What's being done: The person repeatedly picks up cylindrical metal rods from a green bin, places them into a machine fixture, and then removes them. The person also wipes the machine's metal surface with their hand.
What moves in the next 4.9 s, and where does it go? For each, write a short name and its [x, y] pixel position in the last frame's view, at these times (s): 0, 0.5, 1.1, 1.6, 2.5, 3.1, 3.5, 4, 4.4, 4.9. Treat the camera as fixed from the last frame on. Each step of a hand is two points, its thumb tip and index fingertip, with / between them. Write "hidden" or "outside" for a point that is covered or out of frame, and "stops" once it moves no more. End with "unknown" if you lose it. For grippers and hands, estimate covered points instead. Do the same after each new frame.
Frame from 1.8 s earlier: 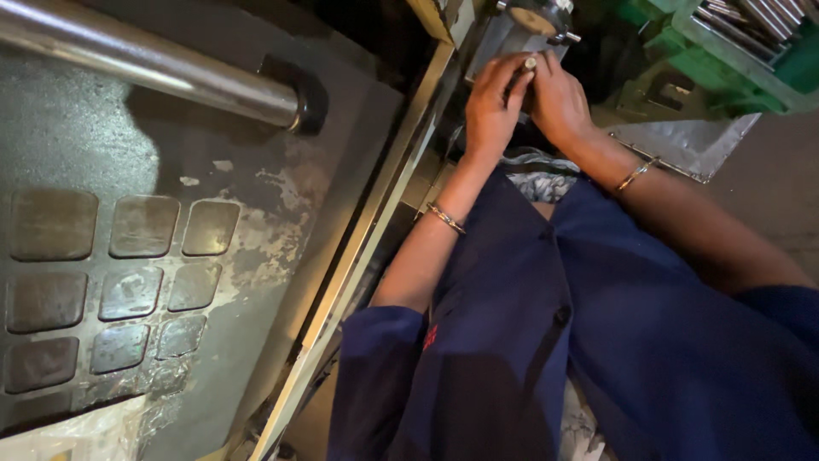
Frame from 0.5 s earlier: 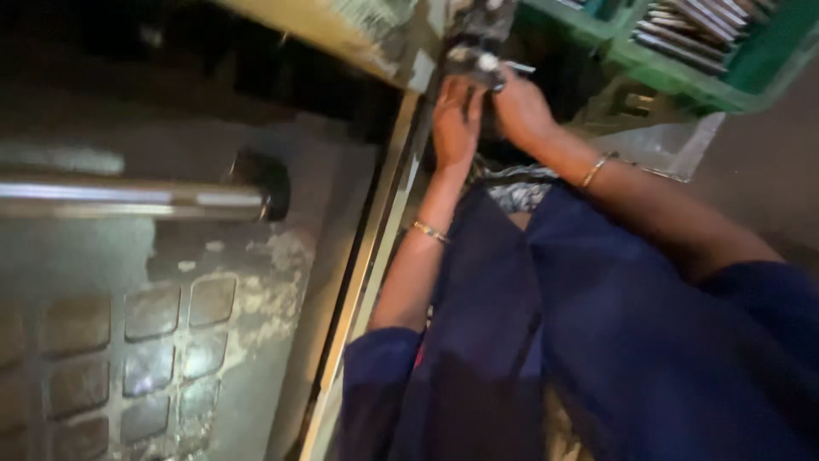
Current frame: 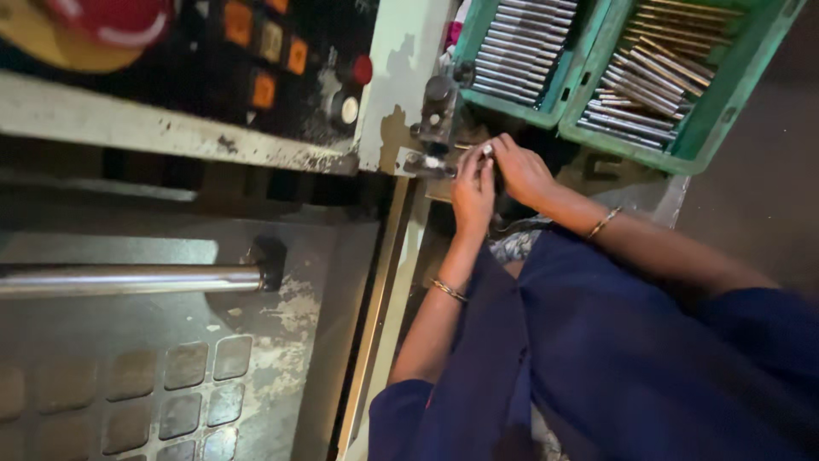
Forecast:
machined steel rod: [486, 155] [509, 66] [482, 33] hidden hidden hidden hidden hidden hidden hidden
left hand: [491, 160]/[485, 142] [494, 104]/[477, 82] [493, 97]/[480, 88] [487, 91]/[476, 94] [489, 105]/[470, 85] [463, 59]/[457, 37] [474, 33]/[466, 27] [481, 34]/[472, 28] [483, 42]/[474, 37] [485, 48]/[476, 42]
right hand: [505, 170]/[493, 140] [507, 80]/[509, 61] [508, 48]/[503, 35] [496, 48]/[491, 44] [490, 48]/[496, 8] [502, 39]/outside [541, 41]/[545, 22] [546, 45]/[552, 28] [558, 46]/[563, 19] [549, 51]/[562, 28]

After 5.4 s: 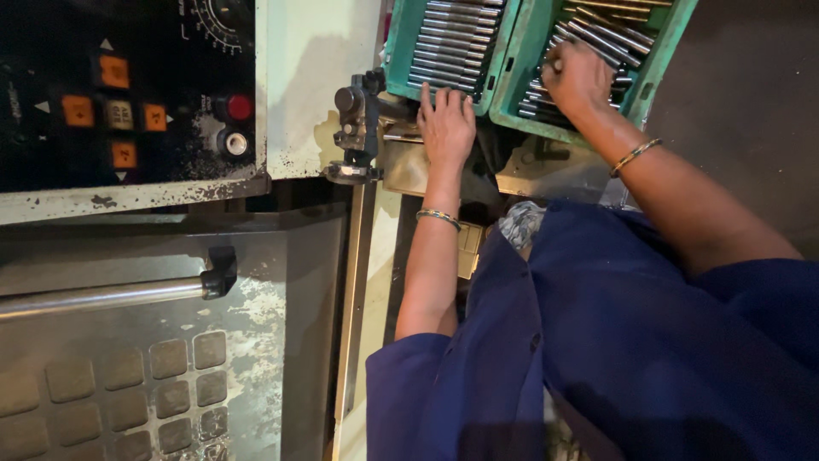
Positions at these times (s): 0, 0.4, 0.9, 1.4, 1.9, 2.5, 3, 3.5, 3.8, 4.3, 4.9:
steel rod with stepped end: [554, 64] [553, 57] [548, 77] [550, 82] [549, 81] [550, 82] [566, 104] [518, 165] [452, 248] [355, 328] [167, 354]
right hand: [547, 69]/[553, 58] [535, 59]/[555, 62] [533, 83]/[548, 81] [533, 79]/[537, 76] [531, 80]/[532, 74] [531, 79]/[534, 70] [545, 99]/[548, 91] [507, 168]/[502, 146] [449, 260]/[441, 226] [345, 330]/[347, 313] [171, 365]/[161, 361]

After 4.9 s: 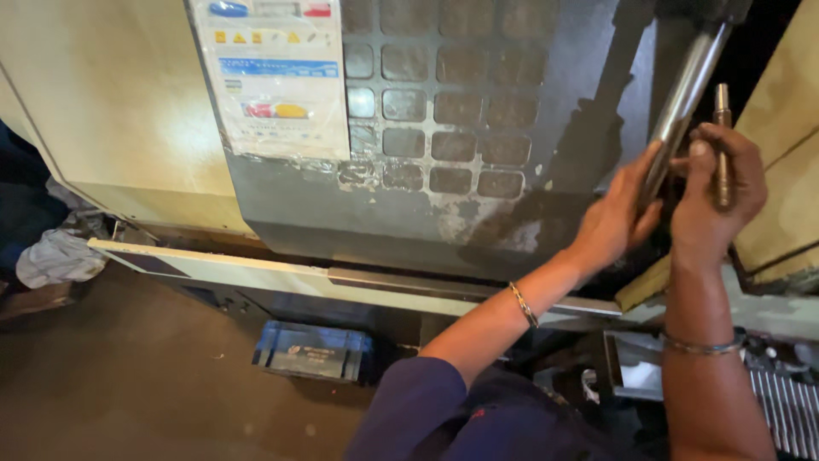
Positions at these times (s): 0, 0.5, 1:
steel rod with stepped end: [723, 147] [716, 98] hidden
left hand: [658, 206]/[649, 146] [663, 220]/[644, 153] [681, 235]/[669, 161]
right hand: [700, 151]/[700, 140] [681, 84]/[712, 66] [699, 89]/[687, 110]

